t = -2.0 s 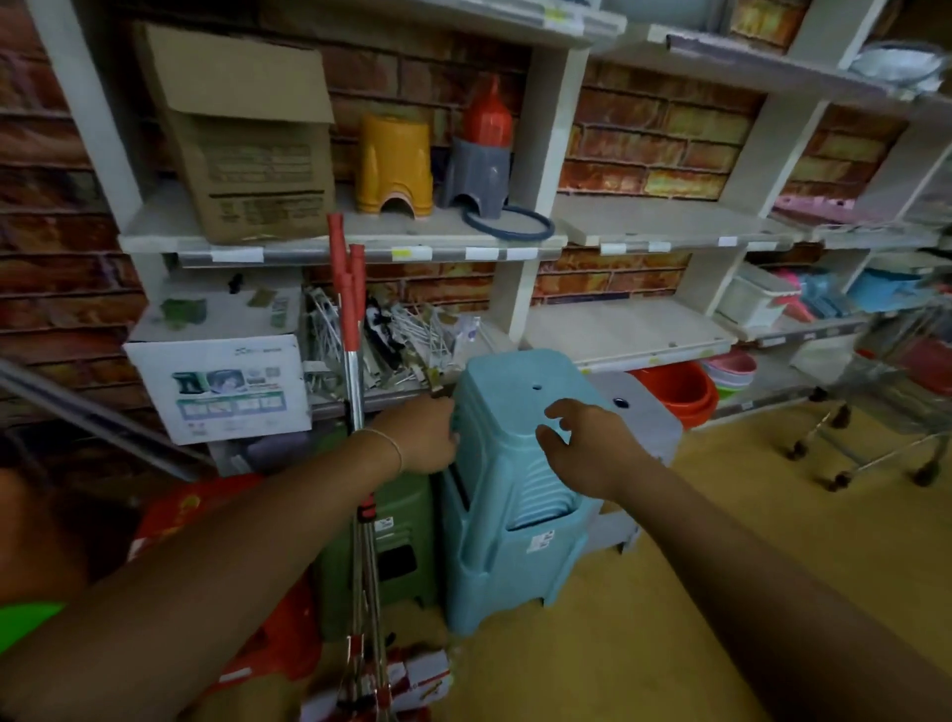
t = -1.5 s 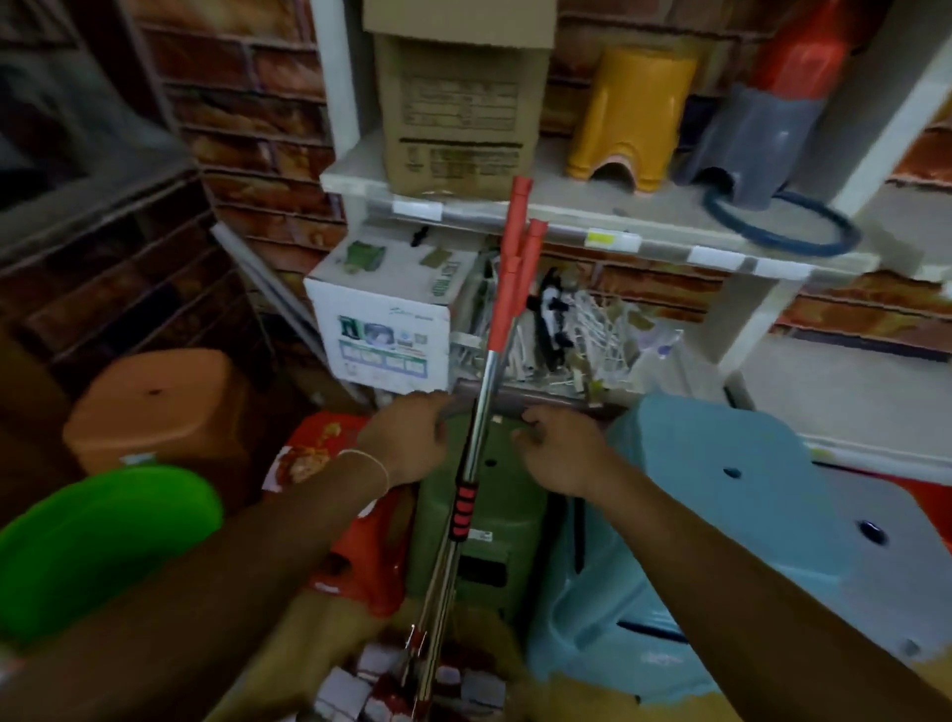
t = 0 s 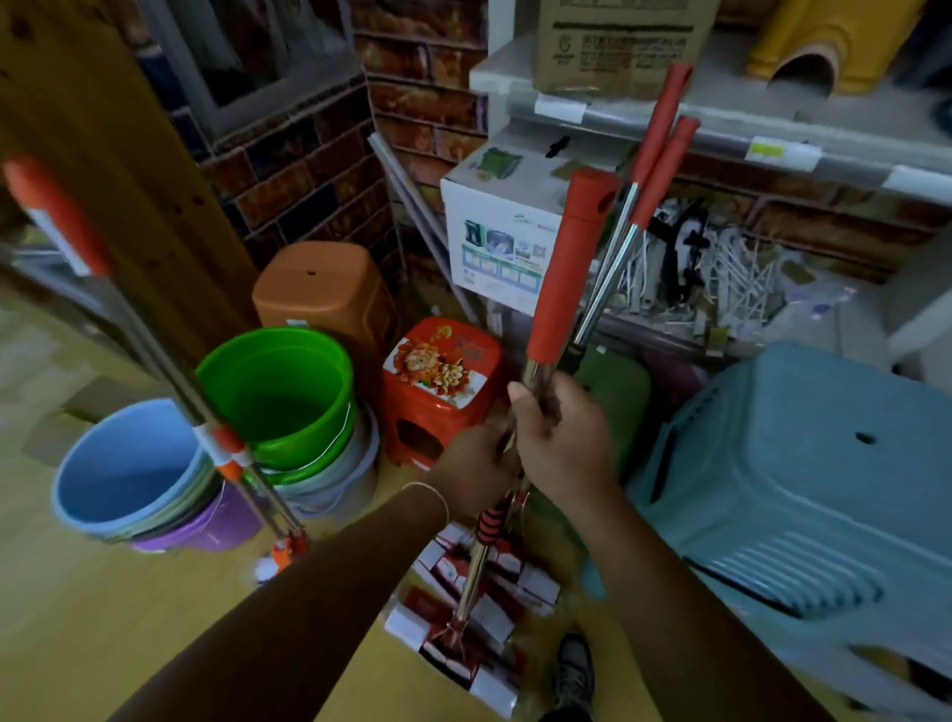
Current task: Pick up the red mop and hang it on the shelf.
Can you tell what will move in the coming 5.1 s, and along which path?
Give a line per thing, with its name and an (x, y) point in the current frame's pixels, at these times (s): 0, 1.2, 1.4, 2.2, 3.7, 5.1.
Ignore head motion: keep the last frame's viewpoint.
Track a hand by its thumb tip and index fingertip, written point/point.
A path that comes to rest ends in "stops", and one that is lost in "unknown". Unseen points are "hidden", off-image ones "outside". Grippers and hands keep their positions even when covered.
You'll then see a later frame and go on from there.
red mop with ribbed red-black grip: (489, 524) (345, 647) outside outside outside hidden
left hand: (522, 445)/(527, 435) outside outside unknown
right hand: (515, 387)/(517, 394) outside unknown

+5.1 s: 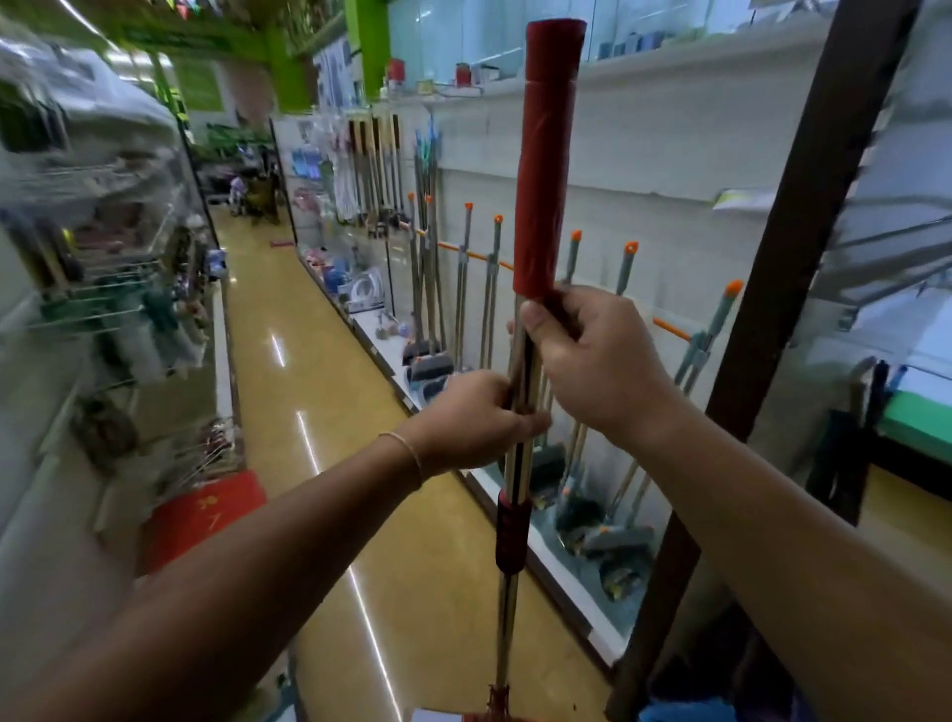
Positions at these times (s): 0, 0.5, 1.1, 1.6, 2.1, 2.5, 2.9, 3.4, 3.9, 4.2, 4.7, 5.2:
red mop with ribbed red-black grip: (512, 533) (459, 424) (366, 366) (289, 335) (196, 321) (121, 305) (49, 254) (27, 209) outside outside outside outside
left hand: (545, 414)/(532, 429) (469, 322)/(454, 337) (357, 279)/(355, 289) (271, 255)/(268, 262) (151, 230)/(146, 241) (68, 212)/(65, 225) outside outside outside outside outside outside
right hand: (527, 302)/(517, 313) (442, 243)/(433, 244) (330, 213)/(323, 210) (248, 188)/(245, 196) (112, 158)/(111, 169) (25, 136)/(16, 138) outside outside outside outside outside outside

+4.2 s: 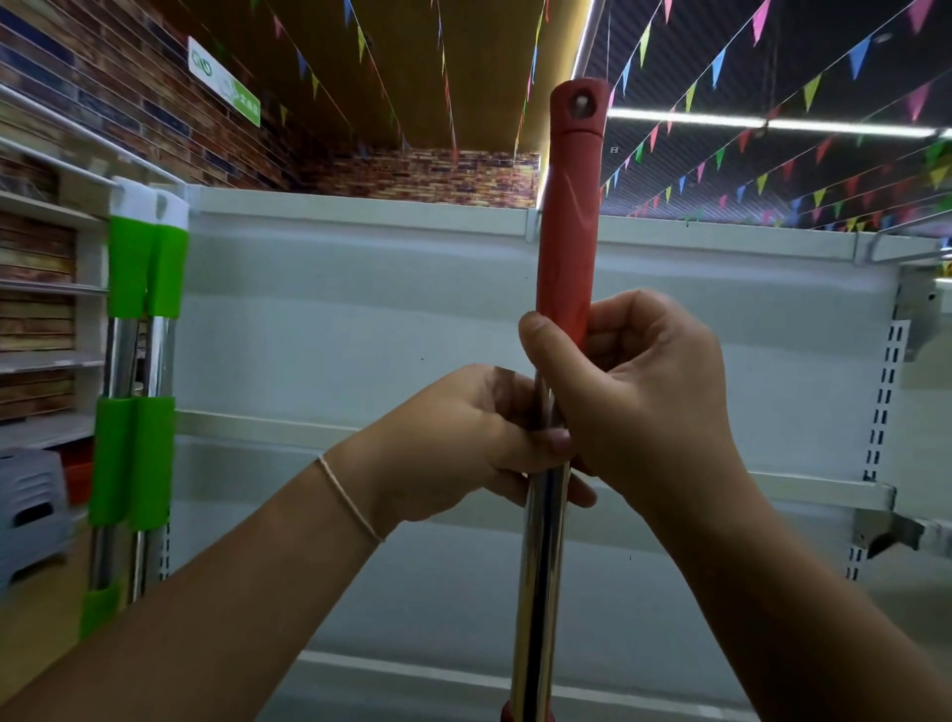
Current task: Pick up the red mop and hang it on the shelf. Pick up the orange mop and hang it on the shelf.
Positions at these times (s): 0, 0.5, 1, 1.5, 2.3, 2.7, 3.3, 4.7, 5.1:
red mop with ribbed red-black grip: (537, 603) (538, 589) (529, 573) (520, 557) (525, 579) (530, 636) (513, 682) hidden hidden
left hand: (560, 445)/(585, 442) (565, 432)/(585, 431) (560, 427)/(566, 436) (547, 404)/(549, 416) (541, 401)/(546, 415) (530, 436)/(537, 448) (358, 505)/(348, 481) outside outside
right hand: (529, 319)/(565, 333) (528, 311)/(561, 325) (528, 335)/(547, 350) (519, 334)/(534, 350) (519, 340)/(532, 357) (528, 390)/(541, 375) (384, 467)/(400, 446) outside outside

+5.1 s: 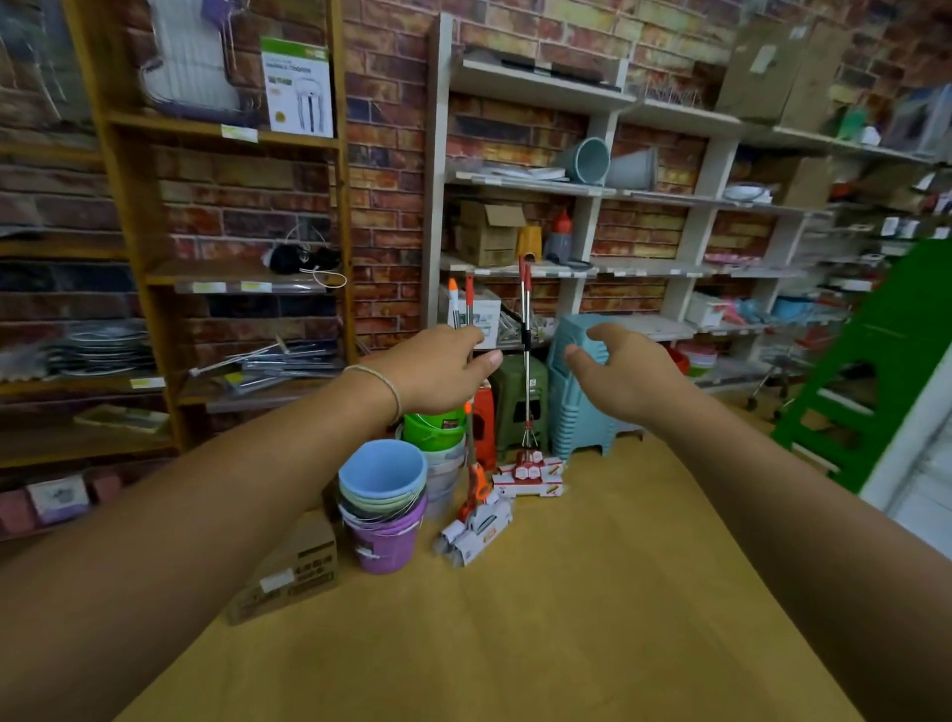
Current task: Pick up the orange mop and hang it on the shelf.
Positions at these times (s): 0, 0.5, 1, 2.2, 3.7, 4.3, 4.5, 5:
left hand: (499, 354)/(476, 358) (497, 324)/(482, 327) (518, 297)/(514, 292) (564, 306)/(555, 305) (532, 314)/(525, 311) (533, 318)/(527, 314) (536, 311)/(528, 314) (547, 306)/(545, 311)
right hand: (568, 342)/(592, 324) (547, 313)/(566, 309) (553, 282)/(570, 280) (593, 300)/(602, 301) (532, 318)/(533, 322) (527, 315)/(528, 319) (530, 315)/(532, 317) (542, 320)/(539, 322)

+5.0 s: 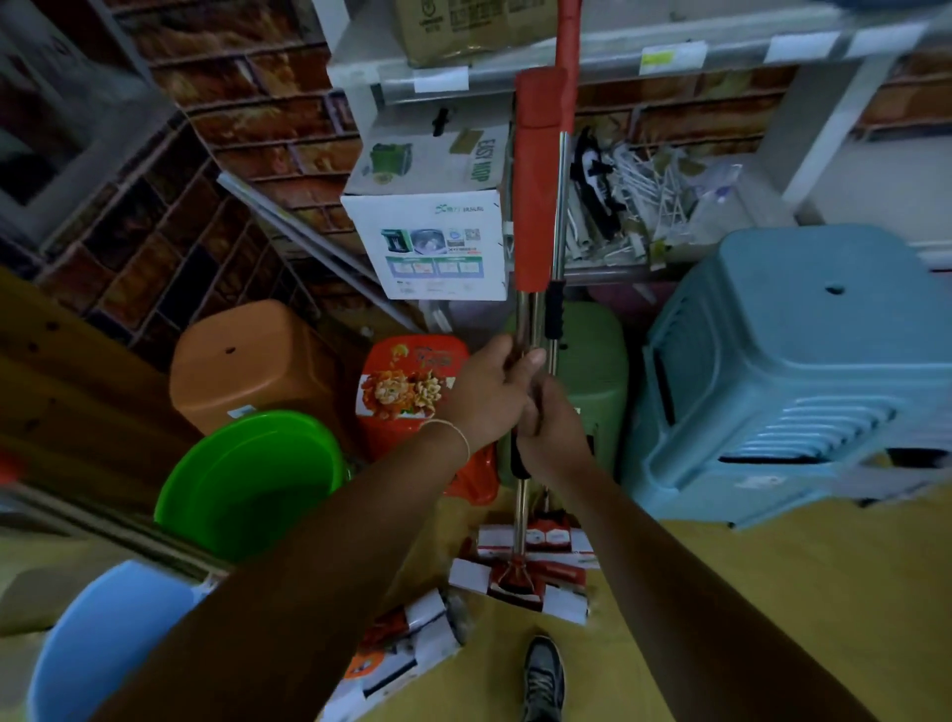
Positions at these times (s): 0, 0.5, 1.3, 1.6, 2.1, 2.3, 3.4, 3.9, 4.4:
red mop with plain black grip: (522, 451) (493, 554) (535, 667) outside outside outside hidden hidden hidden
left hand: (539, 353)/(527, 372) (476, 554)/(469, 554) outside unknown
right hand: (519, 396)/(519, 382) (471, 573)/(470, 543) outside/(515, 693) outside unknown

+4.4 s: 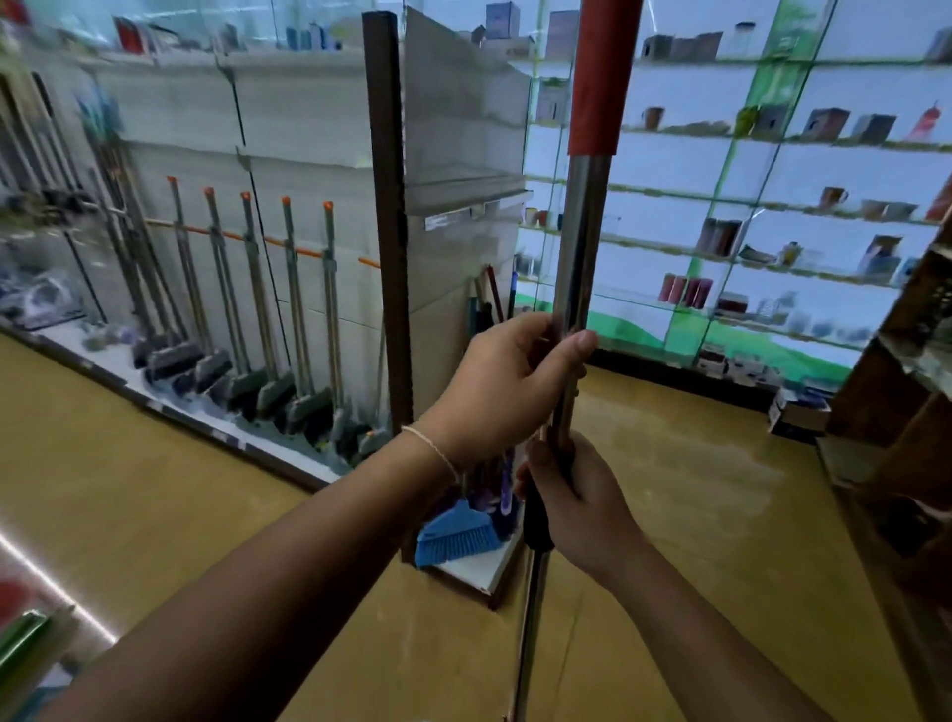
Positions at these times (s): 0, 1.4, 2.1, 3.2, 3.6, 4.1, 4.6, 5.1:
red mop with plain black grip: (540, 509) (236, 267) (117, 238) outside outside outside outside outside
left hand: (589, 339)/(580, 361) (213, 199)/(219, 205) (100, 196)/(106, 198) outside outside outside outside outside
right hand: (531, 442)/(521, 462) (235, 229)/(225, 230) (67, 143)/(61, 142) outside outside outside outside outside

